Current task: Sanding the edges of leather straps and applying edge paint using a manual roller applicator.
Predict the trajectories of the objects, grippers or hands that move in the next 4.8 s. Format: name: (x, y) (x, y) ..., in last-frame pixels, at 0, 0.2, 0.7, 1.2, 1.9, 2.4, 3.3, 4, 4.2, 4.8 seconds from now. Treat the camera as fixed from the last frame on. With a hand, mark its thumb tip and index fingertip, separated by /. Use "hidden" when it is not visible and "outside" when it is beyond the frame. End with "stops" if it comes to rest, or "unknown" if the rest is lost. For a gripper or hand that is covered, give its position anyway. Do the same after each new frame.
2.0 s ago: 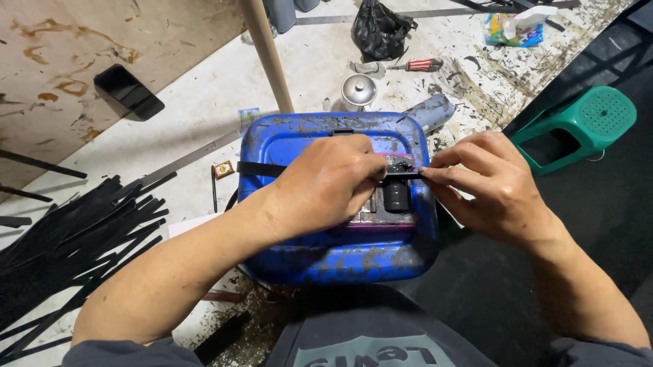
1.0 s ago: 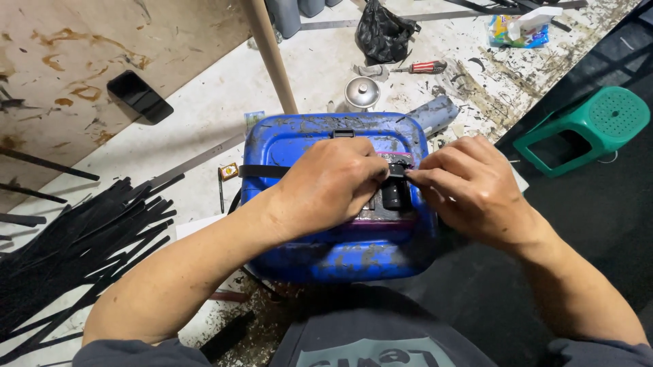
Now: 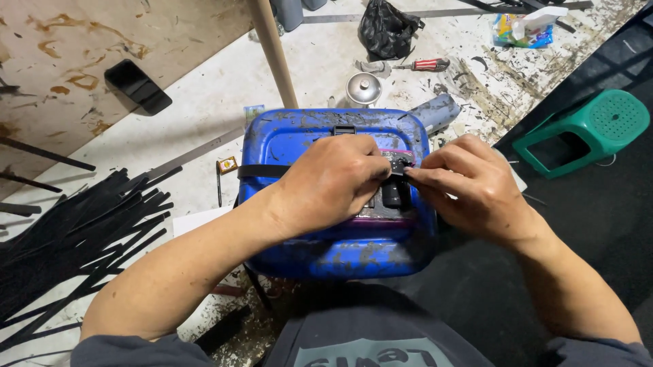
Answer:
long black leather strap: (398, 174) (405, 177) (401, 177) (401, 177) (409, 179) (404, 181) (404, 181) (400, 181) (400, 180) (384, 170)
left hand: (379, 180)/(373, 181) (375, 180)/(372, 181) (381, 182)/(372, 182) (383, 183)/(373, 185) (381, 183)/(376, 186) (387, 185)/(383, 186) (386, 185)/(378, 188) (384, 182)/(375, 184) (385, 184)/(376, 185) (364, 173)/(364, 174)
right hand: (415, 179)/(410, 174) (435, 183)/(434, 178) (423, 183)/(423, 180) (417, 183)/(418, 177) (435, 188)/(438, 181) (419, 189)/(425, 184) (422, 192)/(423, 182) (415, 187)/(416, 181) (413, 187)/(417, 183) (398, 171)/(408, 168)

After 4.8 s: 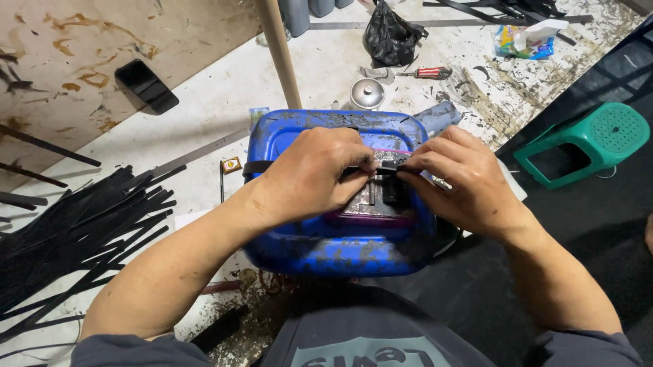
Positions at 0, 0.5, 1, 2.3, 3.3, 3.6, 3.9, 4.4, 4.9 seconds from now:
long black leather strap: (386, 170) (402, 172) (401, 172) (388, 166) (400, 168) (404, 170) (401, 172) (403, 173) (396, 174)
left hand: (366, 173)/(366, 174) (388, 175)/(386, 176) (379, 174)/(377, 174) (364, 166)/(365, 167) (383, 170)/(381, 170) (377, 171)/(380, 171) (378, 173)/(377, 172) stops
right hand: (399, 172)/(410, 169) (413, 179)/(416, 172) (421, 178)/(425, 177) (406, 171)/(413, 170) (410, 173)/(421, 173) (421, 176)/(428, 177) (420, 180)/(432, 180) (422, 182)/(430, 181) (407, 178)/(418, 178)

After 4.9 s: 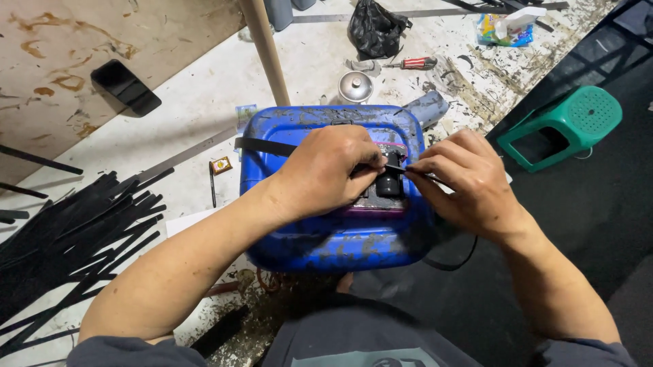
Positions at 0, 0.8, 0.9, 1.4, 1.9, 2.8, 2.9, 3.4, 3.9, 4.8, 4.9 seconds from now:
long black leather strap: (395, 169) (406, 169) (399, 168) (402, 168) (405, 169) (393, 168) (394, 168) (371, 157) (393, 158) (390, 158) (396, 160)
left hand: (375, 170)/(376, 171) (372, 165)/(372, 166) (374, 166)/(374, 167) (375, 166)/(373, 166) (372, 166)/(371, 166) (370, 162)/(373, 166) (371, 163)/(376, 165) (347, 153)/(357, 149) (368, 157)/(376, 158) (368, 157)/(374, 157) (364, 157)/(369, 157)
right hand: (406, 172)/(417, 172) (430, 174)/(437, 177) (413, 174)/(416, 169) (419, 179)/(424, 169) (432, 177)/(435, 177) (410, 169)/(415, 172) (412, 169)/(415, 174) (387, 157)/(395, 157) (406, 161)/(412, 164) (400, 162)/(410, 164) (415, 164)/(424, 167)

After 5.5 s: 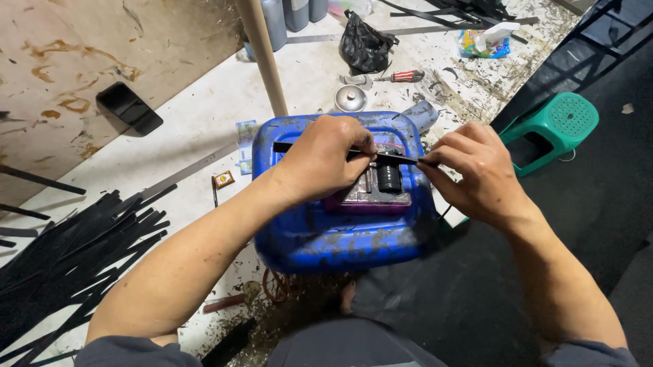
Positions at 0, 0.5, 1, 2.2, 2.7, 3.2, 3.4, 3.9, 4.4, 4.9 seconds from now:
long black leather strap: (399, 159) (395, 158) (389, 157) (408, 159) (428, 158) (454, 166) (475, 183) (498, 282) outside outside
thin pointed stick tool: hidden hidden hidden hidden hidden hidden (518, 199) (530, 306) outside outside
left hand: (366, 153)/(371, 155) (367, 154)/(373, 156) (366, 155)/(371, 157) (373, 151)/(376, 157) (391, 141)/(400, 137) (409, 151)/(429, 134) (437, 163)/(458, 148) (468, 277)/(460, 285) outside outside
right hand: (419, 163)/(428, 166) (411, 161)/(419, 165) (402, 158)/(410, 163) (426, 161)/(432, 164) (451, 158)/(456, 159) (478, 176)/(491, 175) (500, 198)/(517, 201) (514, 294)/(533, 310) outside outside

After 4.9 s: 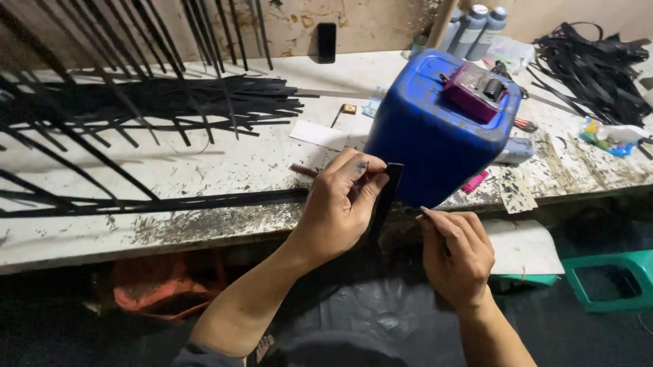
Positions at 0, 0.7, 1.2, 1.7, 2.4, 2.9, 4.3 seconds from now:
long black leather strap: (383, 207) (143, 264) outside outside outside outside hidden
thin pointed stick tool: (426, 212) (240, 257) (180, 289) (64, 317) outside outside hidden
left hand: (383, 175)/(385, 174) (147, 238)/(151, 245) outside outside outside unknown
right hand: (427, 213)/(424, 211) (237, 260)/(235, 258) (163, 289)/(183, 294) (63, 319)/(61, 319) outside outside unknown

